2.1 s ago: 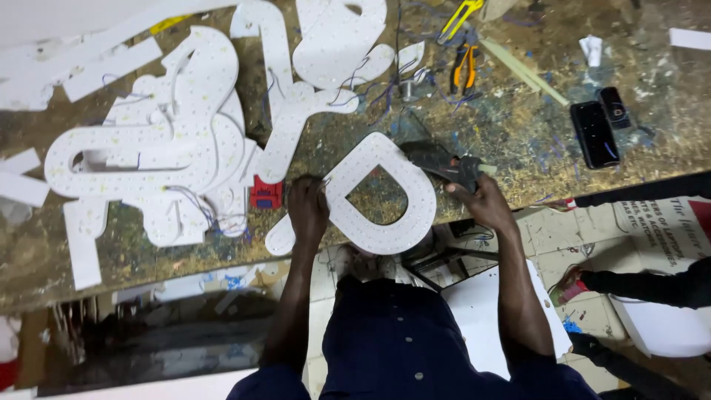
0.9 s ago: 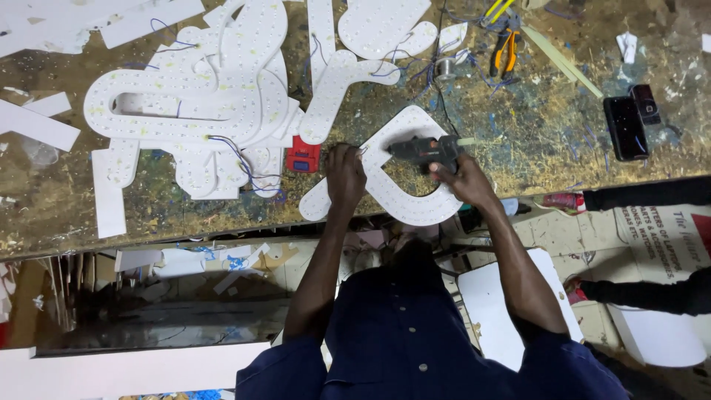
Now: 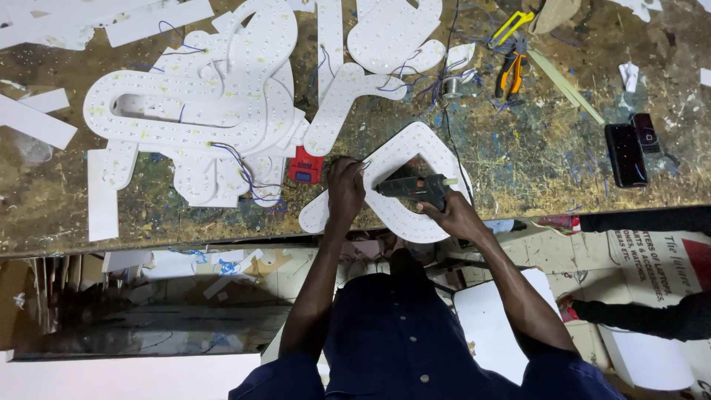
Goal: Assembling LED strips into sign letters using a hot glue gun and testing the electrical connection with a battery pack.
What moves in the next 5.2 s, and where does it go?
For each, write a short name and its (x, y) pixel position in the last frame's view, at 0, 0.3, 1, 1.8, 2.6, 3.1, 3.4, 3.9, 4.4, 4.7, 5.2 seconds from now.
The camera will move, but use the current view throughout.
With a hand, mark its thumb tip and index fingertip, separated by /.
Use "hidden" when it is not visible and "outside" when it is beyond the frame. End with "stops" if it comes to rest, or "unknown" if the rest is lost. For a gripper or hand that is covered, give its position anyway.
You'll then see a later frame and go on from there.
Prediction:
black hot glue gun: (420, 189) (423, 185) (432, 168) (417, 174) (478, 158) (478, 164) (490, 161) (483, 161) (480, 167) (478, 170) (489, 166)
white P-shaped LED sign letter: (373, 196) (375, 193) (376, 189) (373, 190) (373, 186) (373, 184) (371, 175) stops
left hand: (359, 171)/(365, 165) (360, 169)/(365, 165) (356, 174)/(364, 165) (355, 175)/(363, 164) (358, 195)/(364, 166) (359, 202)/(357, 168) (360, 193)/(352, 162) (359, 192)/(348, 162) (358, 193)/(347, 164) stops
right hand: (427, 206)/(424, 197) (423, 203)/(426, 202) (431, 185)/(434, 181) (415, 192)/(421, 192) (480, 176)/(486, 162) (474, 176)/(481, 163) (479, 171)/(479, 177) (474, 174)/(480, 183) (476, 181)/(482, 188) (472, 182)/(478, 191) (480, 177)/(484, 177)

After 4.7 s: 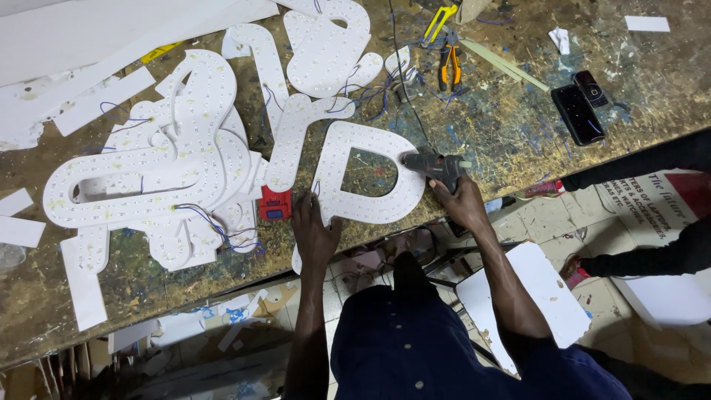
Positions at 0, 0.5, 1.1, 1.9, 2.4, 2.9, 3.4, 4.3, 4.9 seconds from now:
black hot glue gun: (440, 167) (449, 161) (439, 160) (440, 155) (444, 158) (456, 187) (451, 198) (445, 195) (437, 192)
right hand: (438, 180)/(446, 186) (442, 173)/(447, 172) (439, 174)/(447, 183) (434, 169)/(444, 174) (442, 175)/(453, 182) (456, 204)/(471, 212) (451, 211)/(468, 218) (442, 205)/(465, 219) (436, 207)/(456, 217)

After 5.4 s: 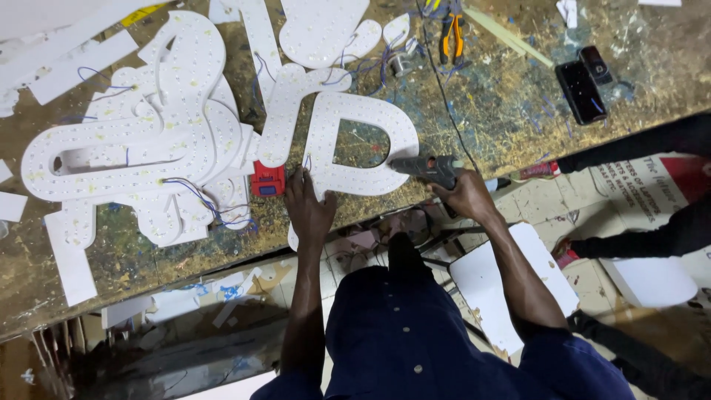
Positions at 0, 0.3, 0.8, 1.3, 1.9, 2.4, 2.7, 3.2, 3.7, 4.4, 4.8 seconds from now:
black hot glue gun: (431, 169) (432, 171) (415, 180) (407, 172) (409, 177) (406, 182) (405, 179) (408, 177) (412, 187) (407, 189) (406, 191)
right hand: (429, 181)/(445, 193) (431, 183)/(448, 194) (414, 199)/(444, 209) (409, 190)/(422, 193) (412, 196)/(428, 203) (411, 203)/(421, 198) (409, 200)/(416, 196) (411, 195)/(416, 181) (412, 201)/(435, 214) (406, 207)/(434, 219) (405, 210)/(422, 217)

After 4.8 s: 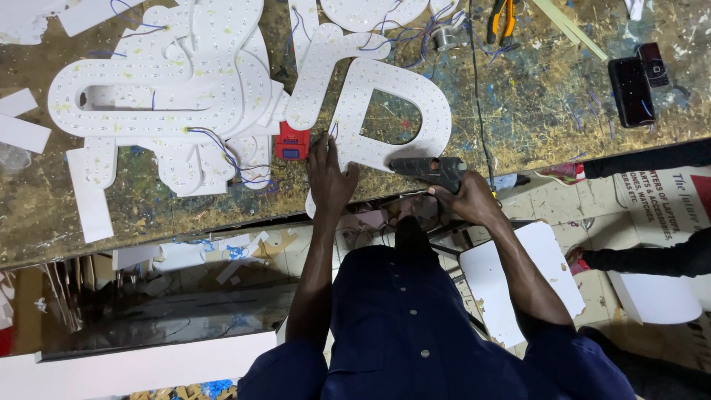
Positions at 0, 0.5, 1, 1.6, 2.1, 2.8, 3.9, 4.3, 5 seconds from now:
black hot glue gun: (433, 171) (429, 154) (414, 136) (386, 147) (385, 139) (380, 141) (398, 146) (400, 148) (387, 159)
left hand: (350, 168)/(332, 140) (352, 168)/(333, 140) (339, 187)/(320, 163) (344, 192)/(320, 165) (339, 182)/(320, 164) (327, 179)/(320, 167) (304, 177)/(309, 161) (306, 176)/(309, 160) (292, 180)/(298, 165)
right hand: (430, 190)/(446, 200) (427, 172)/(435, 176) (417, 159)/(418, 138) (386, 167)/(392, 154) (384, 160)/(397, 160) (381, 164)/(387, 155) (397, 168)/(407, 158) (402, 172)/(408, 159) (397, 177)/(392, 161)

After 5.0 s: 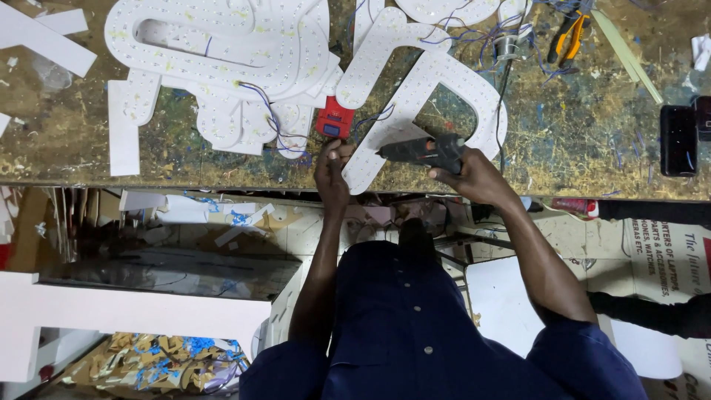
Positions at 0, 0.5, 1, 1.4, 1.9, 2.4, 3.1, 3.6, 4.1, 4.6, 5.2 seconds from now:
black hot glue gun: (428, 152) (411, 162) (402, 172) (400, 172) (407, 179) (400, 182) (401, 183) (396, 171) (392, 169) (391, 168) (430, 149)
right hand: (434, 173)/(432, 155) (412, 180)/(418, 167) (400, 185)/(416, 189) (403, 189)/(405, 176) (413, 197)/(419, 192) (407, 200)/(408, 186) (411, 200)/(406, 172) (402, 188)/(407, 185) (393, 188)/(424, 200) (394, 185)/(400, 177) (427, 168)/(445, 175)

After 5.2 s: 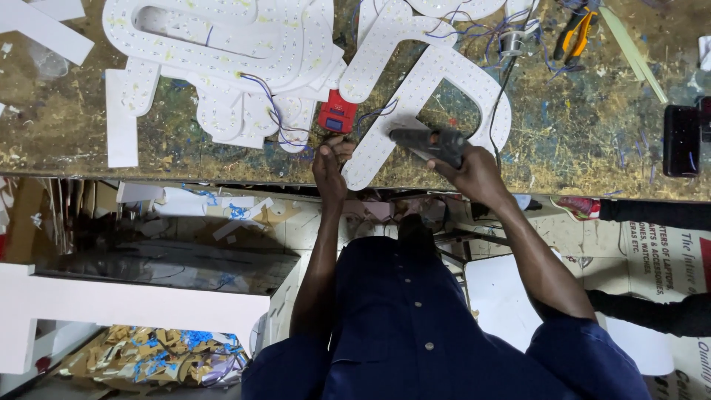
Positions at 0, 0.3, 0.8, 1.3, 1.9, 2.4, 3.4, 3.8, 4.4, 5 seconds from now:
black hot glue gun: (433, 143) (456, 135) (449, 138) (421, 133) (420, 136) (439, 144) (500, 127) (543, 131) (536, 131) (542, 129)
left hand: (321, 149)/(340, 134) (322, 150)/(341, 136) (320, 150)/(340, 136) (322, 150)/(340, 136) (322, 150)/(342, 137) (323, 150)/(342, 137) (320, 149)/(340, 136) (346, 154)/(337, 144) (330, 158)/(331, 154) (336, 151)/(337, 148)
right hand: (429, 163)/(448, 170) (460, 157)/(464, 142) (441, 156)/(451, 143) (417, 152)/(431, 154) (416, 151)/(430, 156) (436, 161)/(448, 163) (493, 147)/(502, 127) (529, 138)/(525, 151) (524, 155)/(527, 153) (530, 142)/(536, 135)

